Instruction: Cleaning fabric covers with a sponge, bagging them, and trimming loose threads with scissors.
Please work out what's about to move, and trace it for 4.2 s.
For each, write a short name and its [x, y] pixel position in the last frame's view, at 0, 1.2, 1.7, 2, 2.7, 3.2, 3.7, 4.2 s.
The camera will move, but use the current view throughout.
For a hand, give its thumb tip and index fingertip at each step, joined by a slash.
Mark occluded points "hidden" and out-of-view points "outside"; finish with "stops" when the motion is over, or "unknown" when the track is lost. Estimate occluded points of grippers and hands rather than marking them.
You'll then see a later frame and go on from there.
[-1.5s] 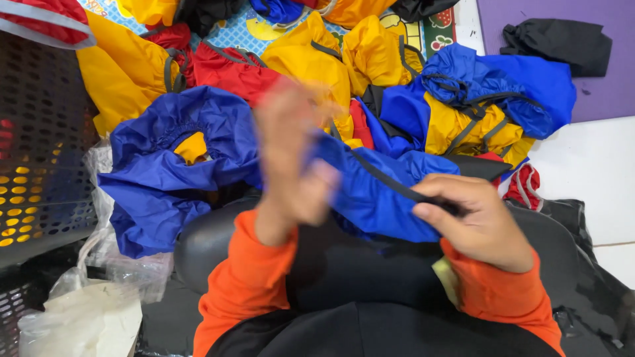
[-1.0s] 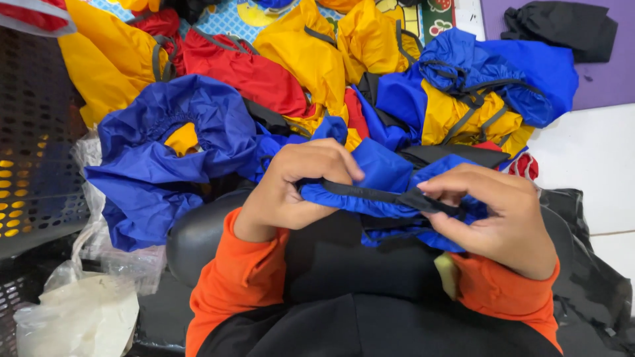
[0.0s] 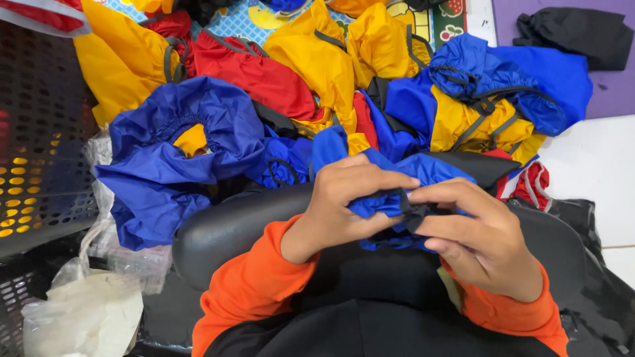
bright blue fabric cover with black elastic trim: [397, 188] [425, 194] [422, 191] [424, 204] [432, 235] [424, 227] [417, 227] [400, 220]
left hand: [408, 208]/[414, 185] [390, 219]/[387, 237] [390, 227]/[362, 231] [400, 243]/[356, 240] [386, 198]/[358, 219] [376, 202]/[352, 220] [365, 197]/[347, 213] [373, 245]/[347, 251]
right hand: [435, 244]/[415, 228] [499, 174]/[501, 172] [518, 169]/[522, 163] [516, 225]/[534, 209] [433, 332]/[438, 322] [441, 338]/[444, 334] outside [467, 165]/[483, 182]

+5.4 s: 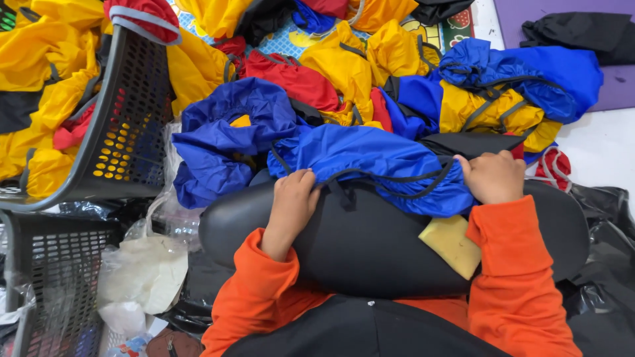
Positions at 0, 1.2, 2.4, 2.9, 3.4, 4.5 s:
bright blue fabric cover with black elastic trim: [372, 164] [386, 161] [366, 140] [369, 138] [371, 144] [371, 146]
black-handled scissors: hidden [453, 127] [408, 121] [456, 126] [413, 156] [408, 156]
left hand: [318, 188]/[315, 182] [354, 135]/[355, 132] [365, 139]/[352, 122] [362, 134]/[347, 102] [364, 135]/[354, 102] [364, 131]/[357, 96]
right hand: [460, 155]/[473, 176] [519, 111]/[509, 96] [401, 116]/[404, 108] [462, 123]/[453, 98] [423, 161]/[420, 141] [418, 162]/[416, 143]

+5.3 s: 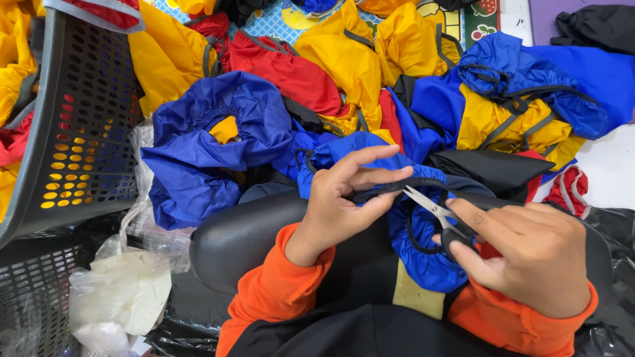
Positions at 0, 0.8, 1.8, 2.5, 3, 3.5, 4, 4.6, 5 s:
black-handled scissors: [443, 215] [437, 210] [460, 202] [436, 210] [436, 211] [466, 203] [473, 216] [545, 178] [464, 196]
left hand: [394, 189]/[393, 151] [394, 183]/[398, 159] [390, 183]/[389, 154] [397, 186]/[393, 156] [397, 186]/[395, 158] [394, 188]/[391, 158] [403, 194]/[402, 162] [411, 201]/[408, 170] [409, 199]/[404, 172]
right hand: [457, 227]/[455, 207] [447, 223]/[453, 205] [470, 210]/[470, 197] [451, 225]/[448, 205] [448, 226]/[448, 205] [455, 207]/[470, 203] [428, 208]/[455, 190] [492, 171]/[523, 159] [441, 192]/[458, 169]

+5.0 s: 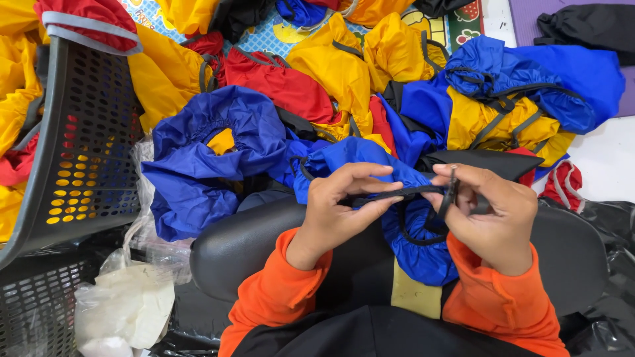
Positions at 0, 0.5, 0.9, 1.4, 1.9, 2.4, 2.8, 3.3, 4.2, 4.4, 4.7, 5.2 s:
bright blue fabric cover with black elastic trim: [402, 203] [377, 188] [386, 187] [369, 181] [370, 178] [372, 187] [374, 186] [380, 185] [355, 155] [356, 149] [353, 147] [349, 145]
black-handled scissors: [449, 193] [469, 181] [479, 186] [463, 187] [445, 202] [443, 201] [453, 197] [479, 174] [410, 207] stops
left hand: [395, 198]/[388, 172] outside outside/[484, 332] [415, 320]/[415, 307] [406, 206]/[405, 191] [395, 204]/[390, 192] [389, 199]/[391, 193] [355, 179]/[360, 173] [363, 182]/[366, 170] [365, 185]/[370, 172] [369, 187]/[374, 173] [368, 187]/[368, 170]
right hand: [427, 191]/[441, 168] [433, 187]/[448, 173] [440, 190]/[457, 175] [430, 192]/[447, 177] [416, 204]/[429, 190] [421, 195]/[436, 179] [426, 189]/[445, 172] [432, 192]/[455, 165] [394, 223]/[412, 201] [397, 218]/[413, 201] [393, 215]/[414, 199] [391, 216]/[411, 200]

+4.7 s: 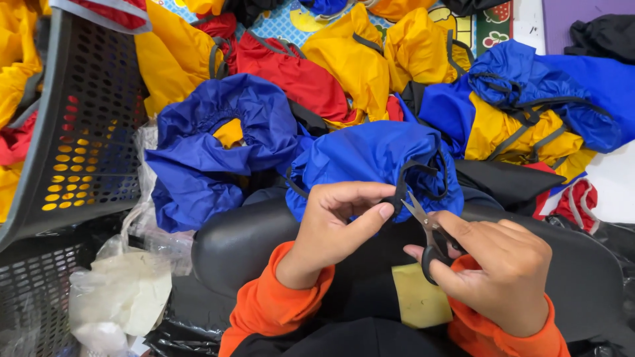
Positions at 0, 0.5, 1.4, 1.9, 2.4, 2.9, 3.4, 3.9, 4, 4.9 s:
bright blue fabric cover with black elastic trim: [375, 164] [371, 160] [374, 167] [375, 168] [377, 173] [379, 187] [393, 202] [396, 200] [400, 200] [409, 205]
black-handled scissors: [429, 226] [428, 227] [428, 225] [429, 223] [526, 216] [476, 223] [598, 217] outside outside [553, 185]
left hand: [389, 208]/[395, 193] [388, 208]/[390, 189] [389, 212]/[391, 193] [388, 208]/[390, 191] [383, 203]/[388, 194] [423, 262]/[421, 240] [362, 189]/[361, 188] [356, 176]/[354, 178] [370, 181]/[367, 177] [387, 224]/[398, 212]
right hand: [411, 238]/[435, 223] [409, 239]/[431, 224] [407, 235]/[433, 226] [412, 228]/[441, 226] [485, 199]/[515, 189] [430, 239]/[449, 204] [534, 203]/[576, 186] outside [611, 165]/outside [492, 190]/[517, 162]

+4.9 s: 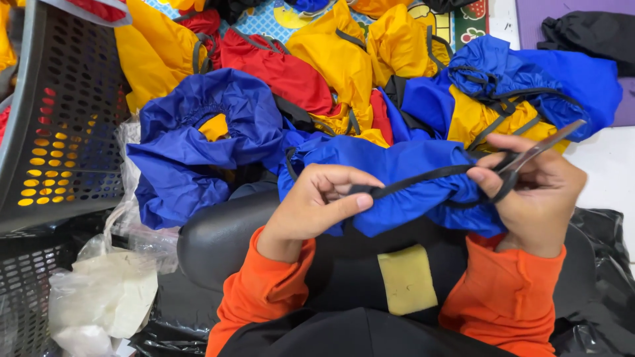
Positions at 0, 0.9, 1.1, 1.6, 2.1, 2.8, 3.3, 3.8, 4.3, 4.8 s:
bright blue fabric cover with black elastic trim: [392, 183] [396, 182] [405, 179] [384, 155] [378, 162] [392, 167] [464, 133] [410, 165] [402, 165] [398, 168]
black-handled scissors: [526, 159] [493, 162] [527, 151] [463, 196] [485, 168] [519, 167] outside [460, 170] [468, 185] [502, 166]
left hand: [371, 200]/[382, 189] [356, 176]/[366, 182] [329, 170]/[322, 159] [407, 196]/[421, 191] [382, 184]/[383, 176] [344, 157]/[345, 157] [252, 173]/[249, 176] [428, 198]/[425, 154] [363, 169]/[331, 190] [349, 174]/[382, 172]
right hand: [471, 167]/[493, 139] [483, 152]/[492, 132] [524, 153]/[533, 119] [466, 176]/[467, 164] [493, 169]/[494, 135] [473, 151]/[534, 129] outside [422, 182]/[440, 152] [437, 190]/[446, 160] [452, 186]/[463, 157]

